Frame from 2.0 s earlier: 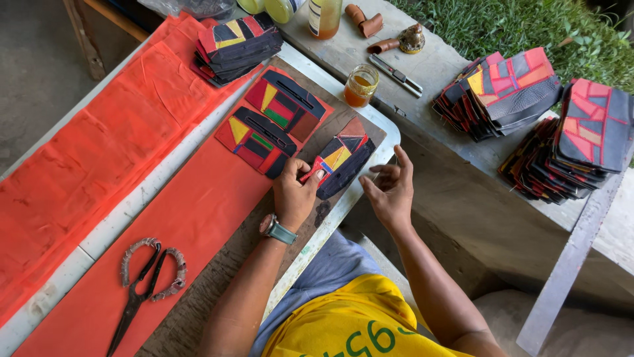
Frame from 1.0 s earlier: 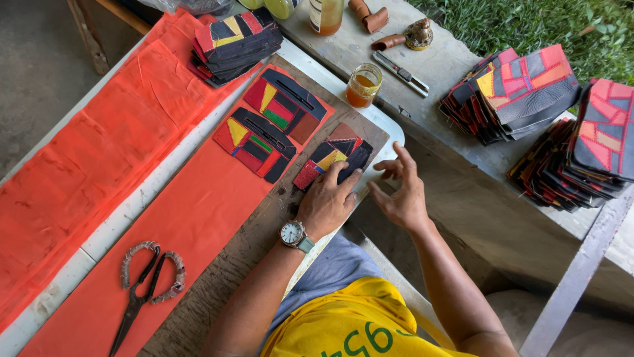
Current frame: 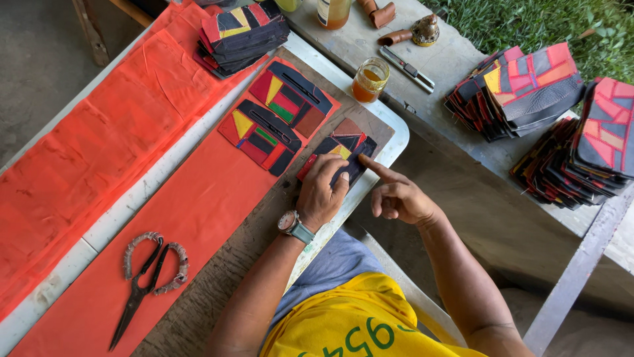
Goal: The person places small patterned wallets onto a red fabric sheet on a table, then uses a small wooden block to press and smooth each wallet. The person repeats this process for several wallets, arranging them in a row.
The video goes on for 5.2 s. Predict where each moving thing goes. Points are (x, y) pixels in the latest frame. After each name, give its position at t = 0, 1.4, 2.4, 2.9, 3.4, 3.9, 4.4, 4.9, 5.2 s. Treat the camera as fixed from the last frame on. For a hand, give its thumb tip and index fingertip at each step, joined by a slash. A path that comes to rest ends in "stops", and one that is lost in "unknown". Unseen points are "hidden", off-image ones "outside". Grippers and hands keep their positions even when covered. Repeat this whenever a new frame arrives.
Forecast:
patchwork wallet panel with yellow triangle: (339, 154) (339, 157) (340, 160) (345, 160) (354, 162) (351, 152) stops
left hand: (343, 173)/(344, 160) (338, 174)/(340, 161) (340, 176)/(338, 158) (341, 177)/(322, 147) (348, 167)/(350, 146) (338, 163)/(343, 137) stops
right hand: (381, 189)/(361, 156) (385, 154)/(375, 150) (373, 195)/(362, 179) (381, 113)/(383, 78) (383, 108)/(380, 74) (409, 190)/(388, 142) (389, 198)/(376, 156) (370, 225)/(362, 167) (362, 231)/(348, 186)

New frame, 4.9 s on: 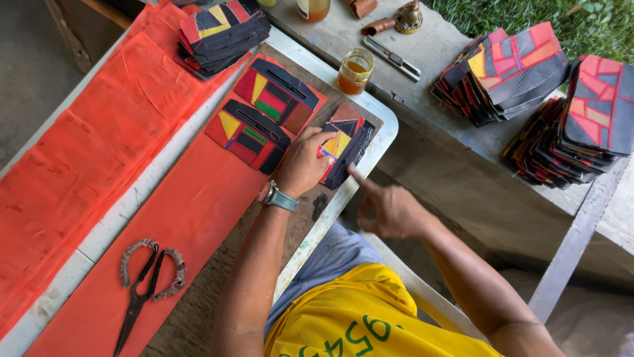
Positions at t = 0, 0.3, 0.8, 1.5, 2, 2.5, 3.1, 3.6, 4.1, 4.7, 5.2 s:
patchwork wallet panel with yellow triangle: (342, 146) (341, 147) (311, 145) (320, 139) (320, 138) (323, 145) (336, 152) (340, 151) (339, 152) (346, 150) (343, 147)
left hand: (330, 160)/(332, 134) (332, 160)/(333, 135) (305, 186)/(290, 155) (325, 167)/(335, 151) (328, 165)/(336, 148) (339, 164)/(339, 149) (341, 166)/(337, 139) (339, 161)/(343, 132) (336, 163)/(341, 134) (341, 168)/(342, 133) (336, 166)/(341, 133)
right hand: (364, 221)/(352, 164) (356, 227)/(340, 183) (371, 103)/(370, 70) (392, 155)/(384, 90) (379, 197)/(362, 142) (369, 170)/(361, 145) (372, 90)/(370, 63) (385, 184)/(377, 128) (377, 206)/(368, 149) (359, 97)/(358, 70) (394, 129)/(387, 76)

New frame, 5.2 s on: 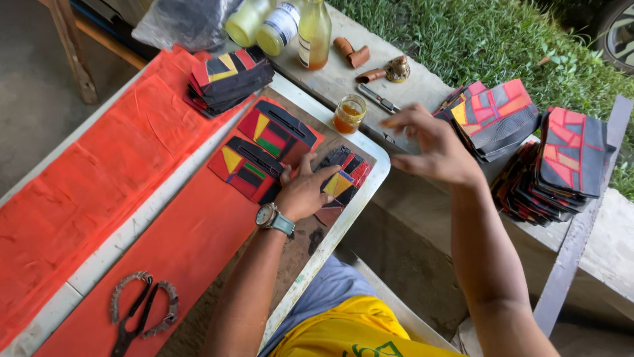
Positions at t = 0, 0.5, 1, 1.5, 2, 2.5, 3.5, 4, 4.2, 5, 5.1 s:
patchwork wallet panel with yellow triangle: (338, 184) (336, 186) (340, 186) (338, 190) (314, 179) (321, 180) (284, 194) (199, 233) (183, 233) (208, 212) (210, 212)
left hand: (331, 202)/(336, 171) (331, 203)/(334, 170) (334, 188)/(330, 158) (332, 179)/(320, 157) (312, 180)/(296, 174) (318, 186)/(306, 180) (257, 213)/(243, 193) (164, 227)/(123, 203) (159, 223)/(130, 205) (195, 196)/(174, 191) (195, 195)/(174, 190)
right hand: (386, 172)/(379, 125) (364, 249)/(354, 193) (357, 257)/(331, 220) (367, 133)/(366, 112) (376, 197)/(364, 150) (367, 233)/(356, 186) (316, 195)/(346, 155) (244, 243)/(266, 162) (280, 181)/(310, 126) (246, 203)/(257, 135) (245, 207)/(253, 137)

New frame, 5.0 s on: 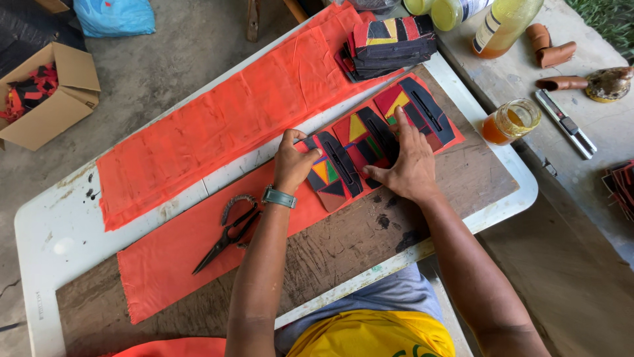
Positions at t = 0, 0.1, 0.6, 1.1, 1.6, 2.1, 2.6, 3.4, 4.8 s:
left hand: (319, 150)/(304, 139) (319, 149)/(304, 138) (324, 156)/(285, 134) (317, 155)/(290, 138) (316, 152)/(287, 133) (238, 154)/(252, 143) (234, 157)/(251, 142) (241, 152)/(254, 141) (242, 149)/(260, 140)
right hand: (364, 173)/(402, 106) (362, 177)/(396, 107) (362, 181)/(387, 112) (363, 180)/(385, 114) (341, 147)/(332, 130) (302, 168)/(292, 155) (278, 114)/(268, 123) (321, 83)/(302, 98) (303, 183)/(297, 182)

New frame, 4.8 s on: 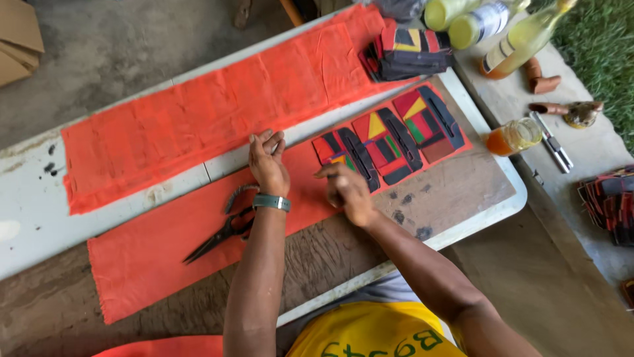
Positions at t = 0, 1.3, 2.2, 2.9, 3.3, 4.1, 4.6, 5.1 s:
patchwork wallet panel with yellow and red strips: (415, 42) (415, 42) (415, 42) (415, 42) (426, 44) (444, 45) (466, 197) (492, 190)
left hand: (251, 140)/(269, 134) (258, 135)/(270, 130) (372, 189)/(348, 126) (405, 144)/(392, 107) (386, 72)/(375, 50) (419, 48)/(407, 36) (439, 200)/(433, 182) (445, 211)/(449, 180)
right hand: (336, 179)/(319, 179) (373, 119)/(354, 117) (369, 183)/(378, 143) (447, 190)/(463, 162) (441, 193)/(456, 166) (438, 198)/(461, 169) (478, 220)/(510, 206) (457, 232)/(514, 188)

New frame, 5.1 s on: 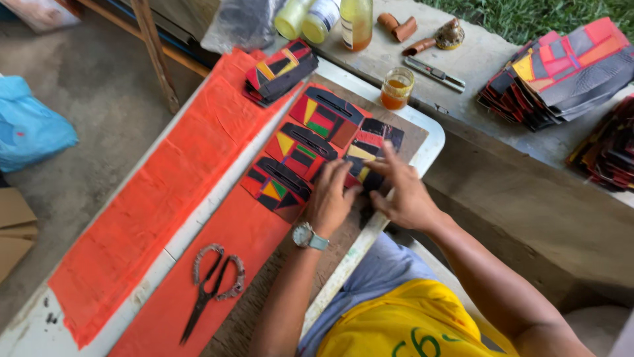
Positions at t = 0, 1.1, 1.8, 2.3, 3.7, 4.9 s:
patchwork wallet panel with yellow and red strips: (372, 154) (382, 156) (360, 163) (353, 158) (360, 164) (364, 162)
left hand: (360, 187)/(349, 160) (350, 174)/(346, 155) (350, 172)/(332, 150) (369, 179)/(371, 152) (377, 184)/(367, 158) (371, 172)/(355, 151)
right hand: (375, 200)/(387, 144) (369, 185)/(368, 142) (421, 159)/(445, 120) (405, 171)/(422, 126) (413, 184)/(399, 175) (437, 116)/(417, 96)

